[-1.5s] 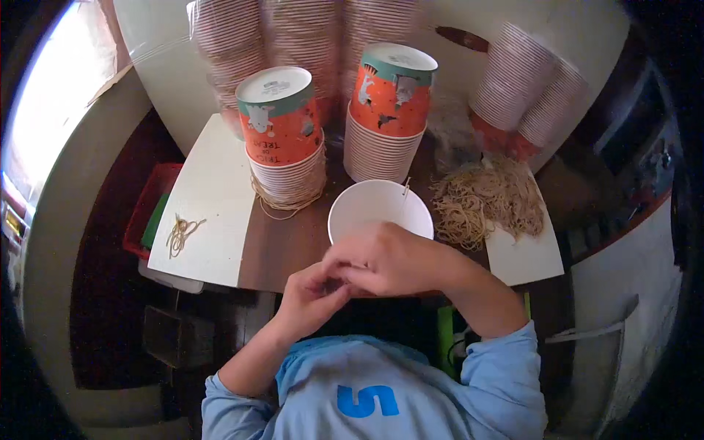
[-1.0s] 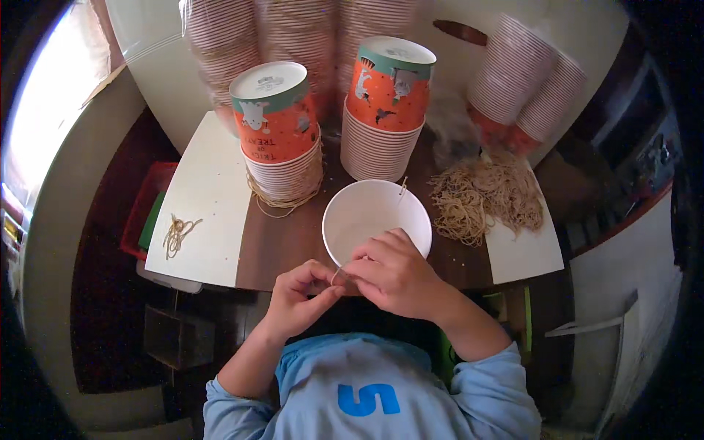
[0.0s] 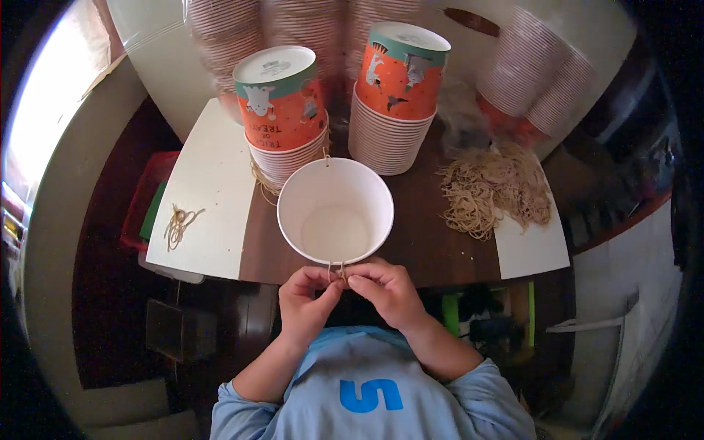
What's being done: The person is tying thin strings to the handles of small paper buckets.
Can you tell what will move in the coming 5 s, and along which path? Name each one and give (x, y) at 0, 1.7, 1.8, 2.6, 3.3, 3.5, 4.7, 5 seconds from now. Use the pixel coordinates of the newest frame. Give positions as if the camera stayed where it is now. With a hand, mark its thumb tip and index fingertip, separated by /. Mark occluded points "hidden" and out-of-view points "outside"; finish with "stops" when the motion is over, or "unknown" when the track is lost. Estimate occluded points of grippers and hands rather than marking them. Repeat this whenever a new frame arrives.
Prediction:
orange paper bucket with green band: (336, 213) (325, 212) (324, 211) (315, 216) (304, 210) (269, 209) (281, 96) (281, 96)
thin tan string: (339, 272) (334, 269) (334, 268) (328, 294) (317, 282) (313, 259) hidden hidden
left hand: (338, 282)/(334, 277) (324, 277)/(326, 271) (327, 278)/(329, 272) (321, 310)/(320, 309) (321, 315)/(319, 309) (211, 259)/(231, 241) (299, 198)/(262, 169) (303, 207)/(278, 173)
right hand: (351, 280)/(344, 275) (354, 263)/(361, 260) (355, 262)/(362, 259) (344, 268)/(344, 263) (327, 173)/(325, 153) (334, 170)/(329, 154) (371, 80)/(387, 50) (407, 56)/(420, 44)

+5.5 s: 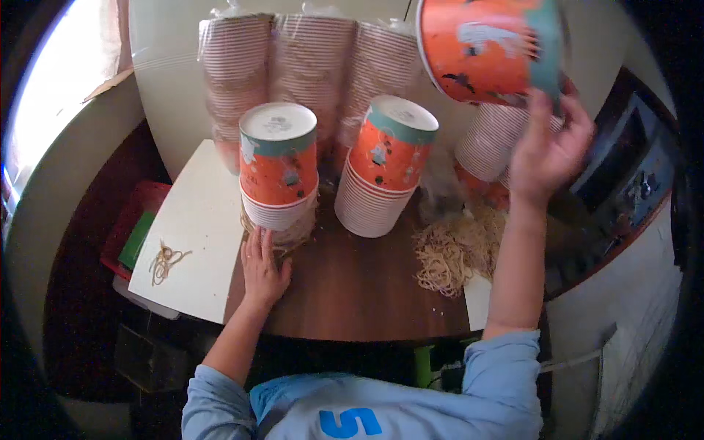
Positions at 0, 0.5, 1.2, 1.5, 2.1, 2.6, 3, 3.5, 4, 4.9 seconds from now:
orange paper bucket with green band: (489, 46) (346, 275) (331, 270) (331, 270) (331, 270) (331, 270) (331, 270) (331, 270) (331, 270) (322, 300)
thin tan string: hidden hidden hidden (440, 233) (479, 231) (343, 317) (341, 332) (342, 336) (342, 342) (358, 305)
left hand: (286, 261)/(268, 230) (334, 328)/(317, 304) (305, 319)/(296, 287) (311, 325)/(306, 306) (305, 314)/(303, 303) (324, 322)/(336, 320) (335, 331)/(342, 336) (335, 337)/(341, 338) (330, 353)/(335, 343) (270, 295)/(273, 278)
right hand: (530, 96)/(542, 95) (388, 283)/(376, 282) (432, 250)/(432, 248) (470, 212)/(464, 211) (552, 122)/(545, 112) (355, 313)/(356, 307) (349, 330)/(352, 324) (356, 337)/(353, 331) (348, 347)/(349, 340) (358, 273)/(362, 272)

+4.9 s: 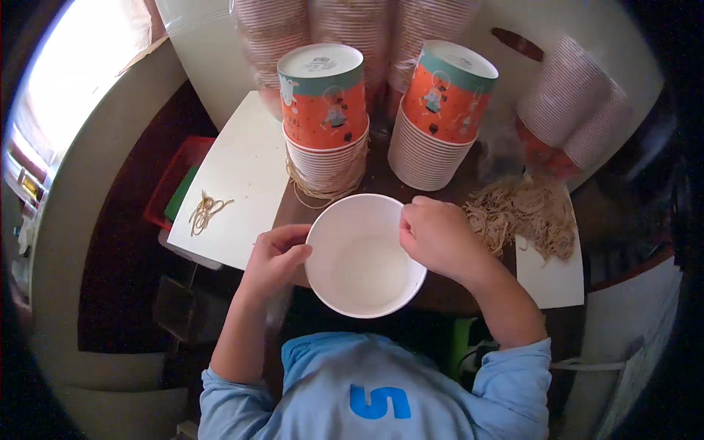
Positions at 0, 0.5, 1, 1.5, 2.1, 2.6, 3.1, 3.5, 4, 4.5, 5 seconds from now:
orange paper bucket with green band: (365, 256) (362, 265) (362, 269) (362, 269) (389, 252) (389, 254) (389, 253) (388, 253) (397, 238) (334, 204) (330, 208)
thin tan string: (403, 266) (414, 246) (413, 249) (414, 232) (415, 214) (433, 221) (430, 217) (435, 220) (372, 303) (363, 261) (358, 262)
left hand: (309, 246)/(315, 229) (315, 238)/(318, 233) (317, 237)/(316, 237) (322, 237)/(314, 234) (325, 254)/(331, 246) (325, 256)/(326, 248) (324, 257)/(326, 248) (326, 254)/(324, 248) (319, 269)/(326, 276) (352, 285)/(355, 285) (350, 291)/(351, 281)
right hand: (407, 229)/(412, 228) (407, 240)/(413, 240) (407, 246)/(412, 242) (409, 244)/(414, 243) (407, 215)/(410, 213) (351, 249)/(351, 247) (346, 246)/(344, 244) (343, 246)/(340, 242) (379, 333)/(378, 323) (352, 290)/(350, 288) (357, 282)/(363, 278)

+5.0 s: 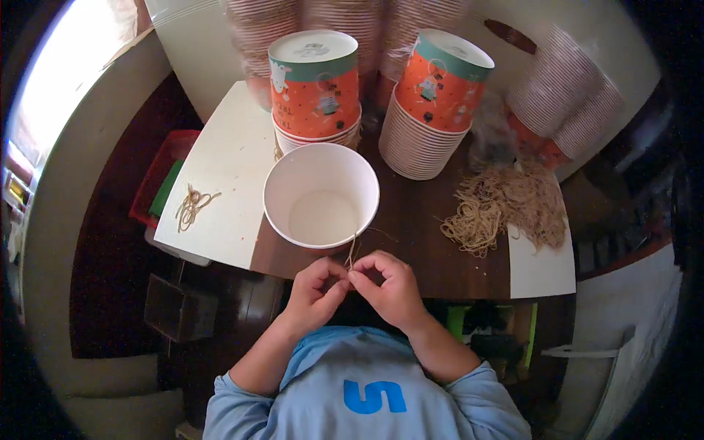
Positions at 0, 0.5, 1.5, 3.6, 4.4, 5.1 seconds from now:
orange paper bucket with green band: (321, 198) (342, 202) (343, 202) (336, 199) (333, 204) (416, 213)
thin tan string: (352, 253) (367, 256) (348, 260) (346, 256) (359, 287) (347, 265)
left hand: (345, 284)/(345, 273) (347, 281)/(360, 256) (346, 272)/(348, 270) (331, 264)/(336, 263) (356, 321)/(361, 321) (238, 276)/(245, 291)
right hand: (352, 273)/(358, 270) (358, 285)/(359, 280) (353, 267)/(348, 262) (362, 252)/(373, 249) (356, 258)/(351, 251) (472, 252)/(465, 230)

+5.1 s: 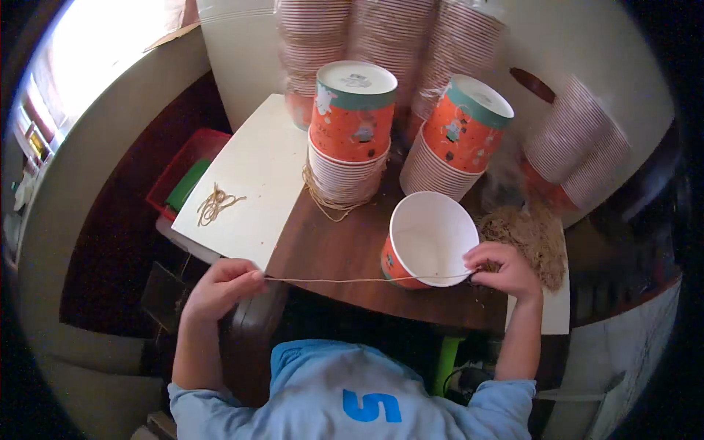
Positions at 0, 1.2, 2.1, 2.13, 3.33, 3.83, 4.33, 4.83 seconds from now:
thin tan string: (363, 279) (387, 303) (377, 312) (377, 312) (439, 248) (416, 272) (416, 273) (384, 241)
left hand: (260, 273)/(264, 289) (376, 306)/(384, 300) (368, 318)/(369, 317) (368, 318)/(369, 317) (397, 194)/(402, 183) (385, 204)/(389, 198) (389, 208)/(395, 201) (377, 250)/(378, 245)
right hand: (476, 283)/(471, 262) (395, 294)/(395, 292) (381, 319)/(381, 303) (381, 318)/(382, 305) (427, 204)/(427, 206) (406, 210)/(408, 213) (405, 207)/(406, 212) (394, 246)/(393, 242)

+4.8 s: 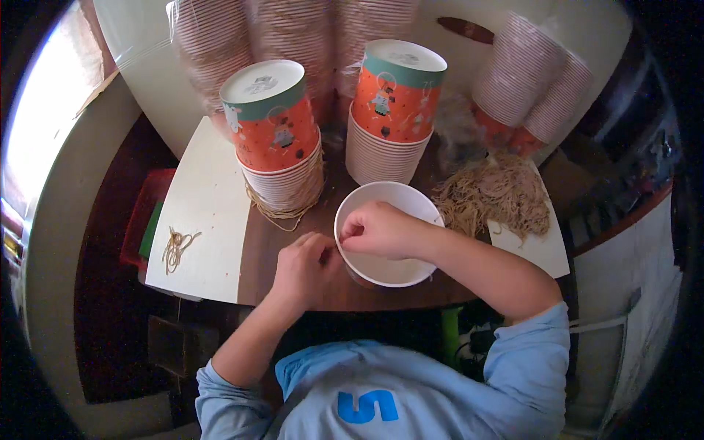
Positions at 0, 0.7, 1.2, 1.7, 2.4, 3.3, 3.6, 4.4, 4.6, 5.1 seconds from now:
orange paper bucket with green band: (388, 234) (380, 236) (379, 251) (378, 250) (330, 239) (305, 246) (307, 246) (307, 245) (304, 248) (302, 248)
thin tan string: (339, 242) (357, 296) (339, 273) (333, 283) (334, 297) (319, 303) (321, 303) (317, 306) (318, 305) (324, 312)
left hand: (334, 254)/(334, 248) (328, 288)/(333, 287) (342, 295)/(347, 288) (336, 303)/(332, 295) (335, 310)/(330, 305) (324, 312)/(320, 307) (329, 313)/(322, 304) (313, 313)/(313, 310) (313, 311)/(314, 308) (317, 323)/(312, 321)
right hand: (349, 245)/(349, 240) (378, 306)/(384, 301) (352, 262)/(348, 253) (363, 299)/(368, 295) (349, 300)/(344, 296) (338, 301)/(326, 299) (340, 303)/(327, 299) (333, 299)/(329, 295) (339, 294)/(341, 287) (344, 305)/(349, 288)

